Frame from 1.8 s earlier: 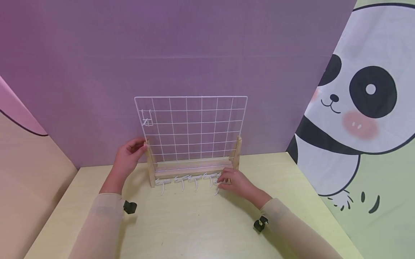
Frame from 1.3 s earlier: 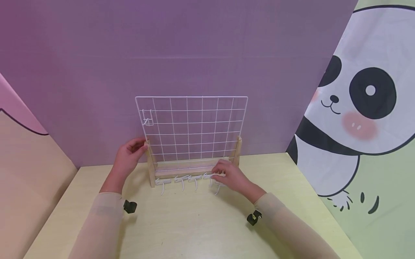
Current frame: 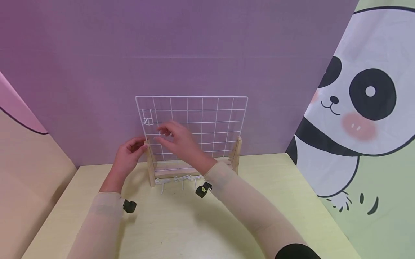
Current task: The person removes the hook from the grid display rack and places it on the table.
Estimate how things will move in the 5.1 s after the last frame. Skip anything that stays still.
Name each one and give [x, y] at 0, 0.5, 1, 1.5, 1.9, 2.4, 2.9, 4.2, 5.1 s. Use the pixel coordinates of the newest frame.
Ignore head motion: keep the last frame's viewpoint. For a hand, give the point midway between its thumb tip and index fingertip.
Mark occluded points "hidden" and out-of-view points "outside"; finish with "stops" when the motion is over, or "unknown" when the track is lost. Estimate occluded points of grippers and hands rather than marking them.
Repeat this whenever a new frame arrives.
white wire display hook: [148, 121] [148, 121] [145, 122] [145, 122] [145, 121] [147, 118] [147, 116] [168, 138] [186, 151]
right hand: [153, 135] [143, 127] [140, 125] [139, 125] [139, 123] [141, 118] [142, 115] [165, 138] [184, 152]

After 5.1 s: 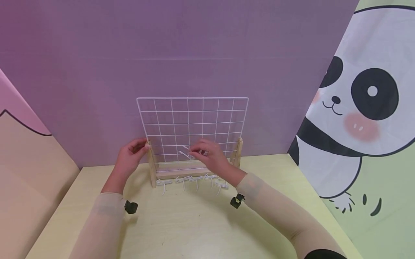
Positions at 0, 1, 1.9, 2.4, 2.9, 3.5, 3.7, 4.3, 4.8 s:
white wire display hook: [187, 153] [203, 164] [201, 178] [201, 181] stops
right hand: [185, 153] [197, 164] [198, 176] [198, 179] [199, 182] [199, 186] stops

